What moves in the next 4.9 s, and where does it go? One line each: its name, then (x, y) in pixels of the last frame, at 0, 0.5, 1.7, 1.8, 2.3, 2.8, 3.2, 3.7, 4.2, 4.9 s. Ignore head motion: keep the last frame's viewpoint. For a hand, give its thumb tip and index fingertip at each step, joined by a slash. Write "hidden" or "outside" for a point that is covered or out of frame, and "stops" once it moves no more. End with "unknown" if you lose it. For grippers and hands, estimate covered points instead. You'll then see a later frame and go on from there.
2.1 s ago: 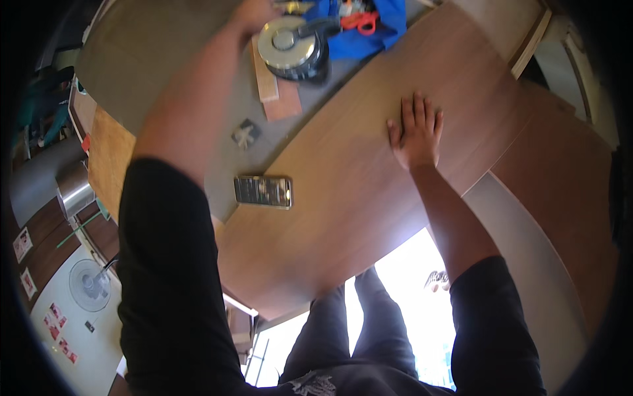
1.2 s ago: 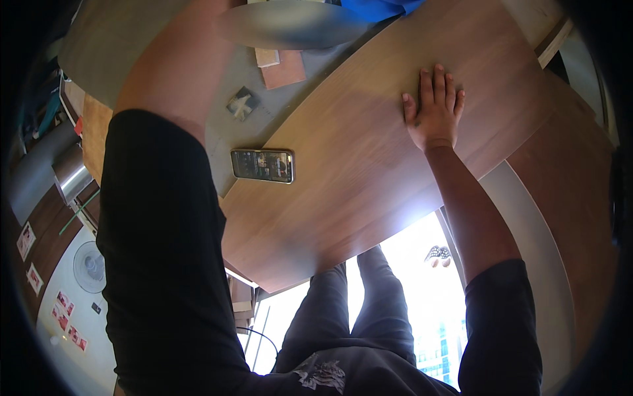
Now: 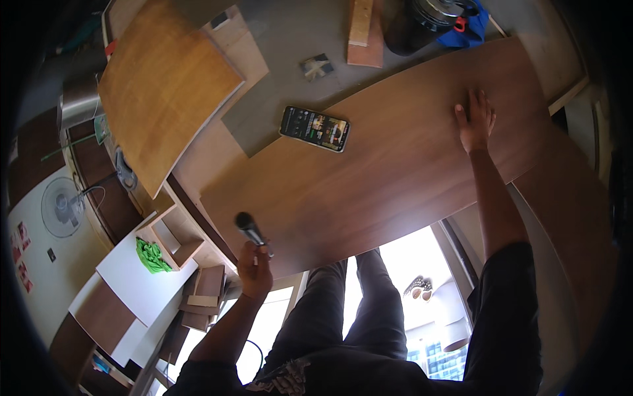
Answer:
metal file with black handle: (254, 234) (286, 259) (331, 361) (322, 352) (408, 311) (367, 282) (384, 290) (303, 319) (262, 319) (202, 294)
left hand: (262, 246)/(265, 242) (281, 281)/(280, 273) (326, 370)/(326, 361) (311, 372)/(312, 360) (290, 310)/(295, 296) (251, 308)/(254, 292) (241, 288)/(246, 274) (196, 273)/(199, 270) (191, 252)/(188, 242) (310, 132)/(329, 93)
right hand: (459, 105)/(475, 89) (411, 285)/(412, 291) (357, 371)/(359, 356) (357, 354)/(364, 340) (417, 338)/(423, 335) (367, 307)/(382, 307) (376, 309)/(378, 311) (288, 328)/(290, 327) (250, 310)/(244, 312) (195, 284)/(194, 284)

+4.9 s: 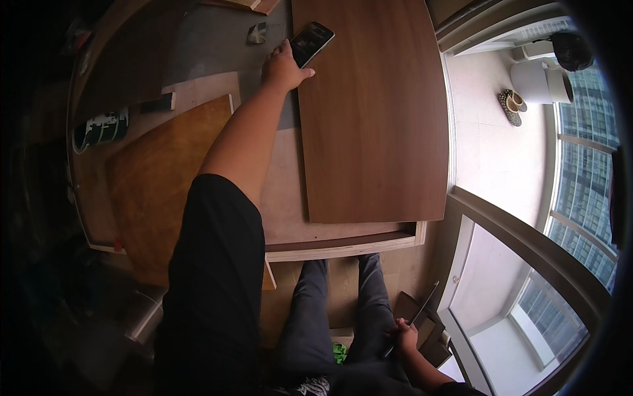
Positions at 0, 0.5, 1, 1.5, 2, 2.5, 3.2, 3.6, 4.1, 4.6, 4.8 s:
metal file with black handle: (415, 318) (412, 319) (412, 313) (406, 317) (424, 299) (453, 217) (452, 211) (425, 230) (426, 226) (422, 231) (424, 237)
black smartphone: (310, 44) (311, 43) (261, 68) (263, 70) (272, 78) stops
left hand: (310, 70)/(284, 39) (305, 69)/(284, 33) (262, 91)/(235, 64) (265, 91)/(237, 69) (363, 157)/(359, 129) (379, 166)/(372, 139) unknown
right hand: (400, 318)/(398, 322) (399, 319)/(396, 323) (400, 314)/(397, 318) (395, 316)/(393, 319) (406, 303)/(406, 305) (436, 225)/(434, 222) (438, 214)/(434, 214) (427, 245)/(422, 253) (426, 242)/(422, 251) (423, 246)/(419, 257) (427, 250)/(421, 262)

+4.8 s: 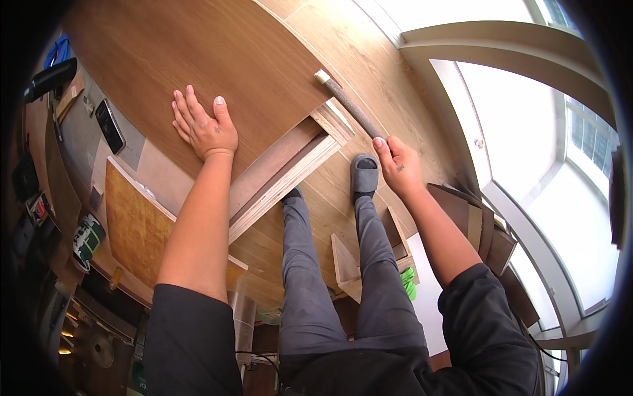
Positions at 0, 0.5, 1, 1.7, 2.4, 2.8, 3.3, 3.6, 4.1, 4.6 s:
metal file with black handle: (364, 122) (362, 120) (361, 123) (353, 79) (358, 70) (359, 66) (380, 68) (348, 117) (351, 121) (350, 114)
right hand: (376, 138)/(386, 156) (374, 134)/(386, 153) (372, 136)/(383, 156) (363, 98)/(376, 125) (348, 88)/(357, 100) (342, 87)/(350, 95) (371, 94)/(378, 102) (361, 148)/(362, 126) (379, 154)/(364, 132) (371, 156)/(359, 127)

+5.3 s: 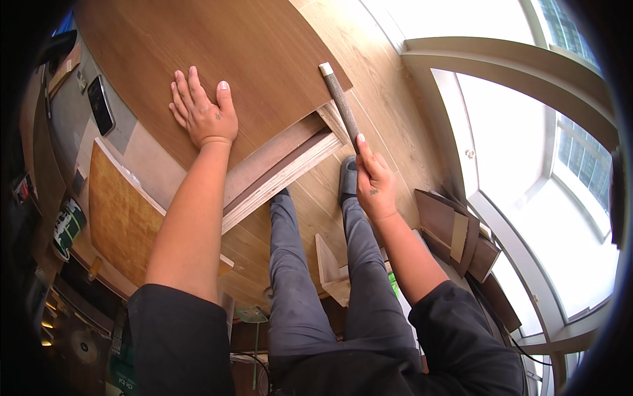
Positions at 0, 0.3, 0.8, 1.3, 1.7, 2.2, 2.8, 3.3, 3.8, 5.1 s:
metal file with black handle: (351, 124) (348, 107) (347, 119) (365, 82) (373, 60) (378, 68) (391, 64) (347, 123) (351, 108) (352, 98)
right hand: (365, 162)/(359, 133) (360, 153)/(356, 123) (357, 157)/(355, 131) (367, 121)/(372, 91) (358, 77)/(371, 58) (357, 92)/(356, 88) (376, 93)/(382, 78) (365, 165)/(355, 137) (360, 151)/(357, 122) (360, 143)/(357, 111)

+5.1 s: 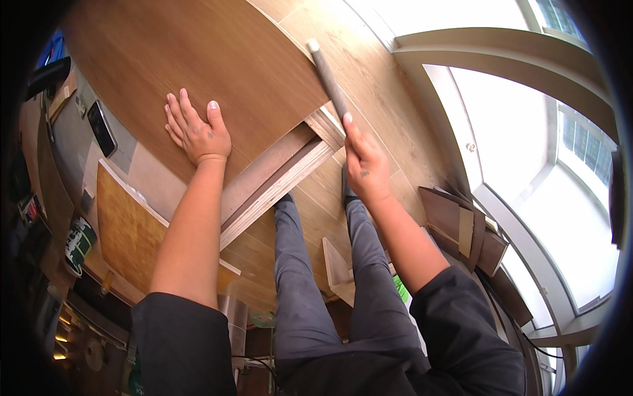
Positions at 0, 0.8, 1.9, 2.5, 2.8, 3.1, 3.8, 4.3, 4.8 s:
metal file with black handle: (340, 104) (386, 229) (378, 252) (379, 251) (409, 173) (370, 78) (378, 60) (408, 34) (412, 22)
long brown wood-grain panel: (180, 59) (180, 59) (180, 59) (180, 59) (180, 59) (160, 58) (161, 47) (203, 51) (211, 49)
right hand: (352, 148)/(345, 117) (379, 236)/(383, 222) (373, 255)/(375, 245) (370, 254)/(372, 248) (395, 171)/(392, 182) (351, 77)/(349, 69) (357, 59)/(355, 54) (387, 32)/(384, 32) (392, 23)/(390, 23)

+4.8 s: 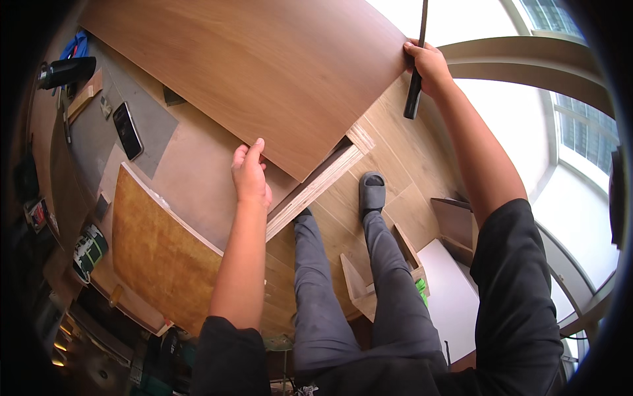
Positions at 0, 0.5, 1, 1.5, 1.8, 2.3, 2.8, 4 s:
metal file with black handle: (421, 42) (433, 59) (405, 121) (392, 125) (386, 129) (382, 134) (384, 134) (397, 98)
long brown wood-grain panel: (247, 61) (251, 53) (236, 49) stops
left hand: (260, 139)/(258, 141) (302, 89)/(272, 56) (321, 52)/(293, 22) stops
right hand: (405, 43)/(403, 43) (421, 59)/(423, 51) (407, 136)/(404, 140) (395, 137)/(397, 147) (391, 140)/(396, 153) (388, 144)/(393, 159) (389, 145)/(392, 159) (401, 109)/(401, 129)

